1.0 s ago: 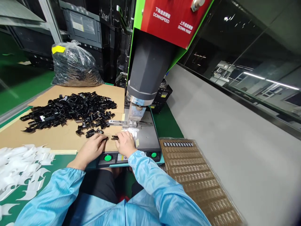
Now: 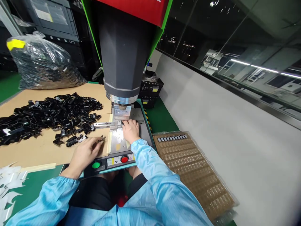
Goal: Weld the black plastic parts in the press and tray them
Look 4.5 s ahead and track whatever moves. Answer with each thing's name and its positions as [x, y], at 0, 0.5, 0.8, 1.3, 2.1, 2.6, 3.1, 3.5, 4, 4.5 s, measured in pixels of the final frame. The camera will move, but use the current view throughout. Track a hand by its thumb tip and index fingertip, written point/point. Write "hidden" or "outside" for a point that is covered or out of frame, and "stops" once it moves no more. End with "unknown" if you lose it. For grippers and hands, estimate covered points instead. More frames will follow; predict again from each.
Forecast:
black plastic clip: [123, 123] [123, 122] [124, 124] [123, 123] hidden hidden [125, 123] [127, 133] [124, 153] [124, 153]
black plastic clip: [101, 139] [119, 123] [119, 124] [119, 123] hidden hidden [119, 123] [118, 134] [119, 153] [119, 154]
left hand: [102, 142]/[101, 139] [121, 126]/[119, 123] [120, 128]/[118, 121] [95, 163]/[99, 146] [99, 160]/[100, 146] [108, 131]/[107, 130] [124, 125]/[120, 122] [120, 137]/[117, 132] [121, 158]/[117, 151] [121, 159]/[118, 152]
right hand: [123, 126]/[123, 122] [125, 128]/[123, 123] [127, 128]/[125, 122] [147, 157]/[145, 143] [138, 135]/[138, 137] [129, 127]/[131, 123] [122, 125]/[126, 119] [126, 136]/[126, 129] [123, 158]/[123, 149] [122, 158]/[123, 149]

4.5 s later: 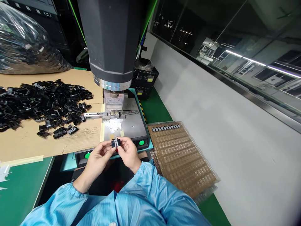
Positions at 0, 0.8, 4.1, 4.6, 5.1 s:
black plastic clip: [119, 143] [120, 143] [147, 132] [136, 122] hidden
left hand: [116, 148]/[112, 142] [110, 145]/[113, 141] unknown
right hand: [117, 147]/[118, 139] [121, 142]/[119, 137] [145, 134]/[146, 130] [135, 124]/[135, 119] [125, 124]/[122, 121]

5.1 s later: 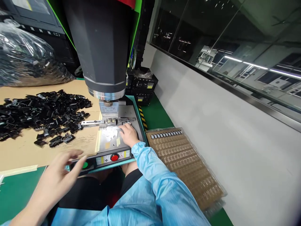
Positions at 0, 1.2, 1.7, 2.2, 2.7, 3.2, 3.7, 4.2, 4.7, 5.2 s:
black plastic clip: hidden hidden hidden hidden hidden hidden [70, 138] [73, 138] [85, 137] [87, 138]
black plastic clip: hidden hidden hidden hidden hidden hidden [58, 139] [65, 142] [73, 141] [76, 143]
small white film piece: hidden hidden [113, 129] [107, 124] [111, 121] [110, 121] [109, 121] hidden hidden hidden
small white film piece: hidden hidden [120, 125] [119, 124] [114, 121] [114, 121] [114, 121] hidden hidden hidden
left hand: [92, 155]/[88, 151] [115, 128]/[114, 131] [113, 131]/[112, 133] [105, 126]/[104, 129] [111, 124]/[111, 123] [110, 127]/[111, 122] [67, 136]/[63, 130] [69, 143]/[69, 136] [75, 141]/[75, 137] [77, 145]/[76, 141]
right hand: [121, 132]/[119, 128] [122, 126]/[121, 124] [123, 126]/[120, 122] [123, 126]/[120, 122] [114, 124]/[112, 120] [114, 128]/[114, 120] [103, 143]/[106, 129] [82, 141]/[79, 131] [88, 139]/[89, 136] [92, 141]/[90, 137]

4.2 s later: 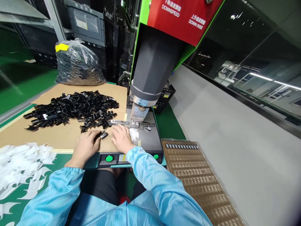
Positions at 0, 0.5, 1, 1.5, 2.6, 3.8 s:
black plastic clip: [104, 134] [114, 135] [116, 136] [117, 136] [117, 139] [136, 125]
black plastic clip: [97, 136] [104, 137] [106, 139] [106, 139] [106, 139] [133, 124]
left hand: [100, 137]/[100, 131] [106, 137]/[106, 133] [107, 141]/[105, 137] [106, 142]/[106, 138] [106, 142]/[107, 138] [134, 126]/[133, 124]
right hand: [111, 138]/[110, 129] [115, 137]/[116, 135] [118, 140]/[117, 136] [119, 139]/[118, 136] [121, 142]/[119, 140] [137, 127]/[137, 125]

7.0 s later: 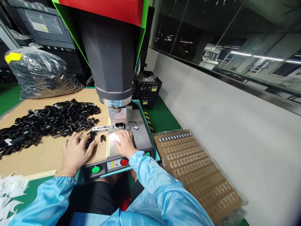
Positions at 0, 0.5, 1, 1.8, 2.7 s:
black plastic clip: [121, 125] [122, 125] [125, 133] [126, 158] [126, 159]
black plastic clip: [118, 125] [117, 125] [118, 135] [122, 158] [119, 162]
left hand: [94, 141]/[91, 135] [119, 126]/[119, 123] unknown
right hand: [114, 140]/[115, 132] [121, 126]/[123, 122] [123, 137]/[123, 131] [125, 163]/[126, 154] [128, 157]/[126, 151]

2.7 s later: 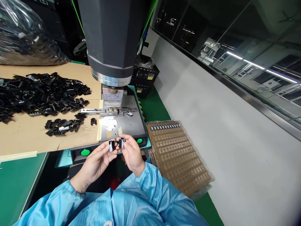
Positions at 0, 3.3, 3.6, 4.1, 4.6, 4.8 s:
black plastic clip: [121, 143] [181, 129] stops
black plastic clip: [112, 146] [183, 129] stops
small white film piece: hidden hidden hidden [113, 123] [112, 122] [110, 117]
left hand: [112, 146]/[114, 141] [119, 171]/[118, 169] [116, 140]/[117, 137] [112, 129]/[114, 126] [112, 126]/[112, 125] [107, 119]/[106, 118]
right hand: [123, 142]/[121, 136] [170, 122]/[169, 121] [134, 124]/[132, 121] [120, 123]/[115, 122] [120, 123]/[120, 124] [124, 120]/[124, 119]

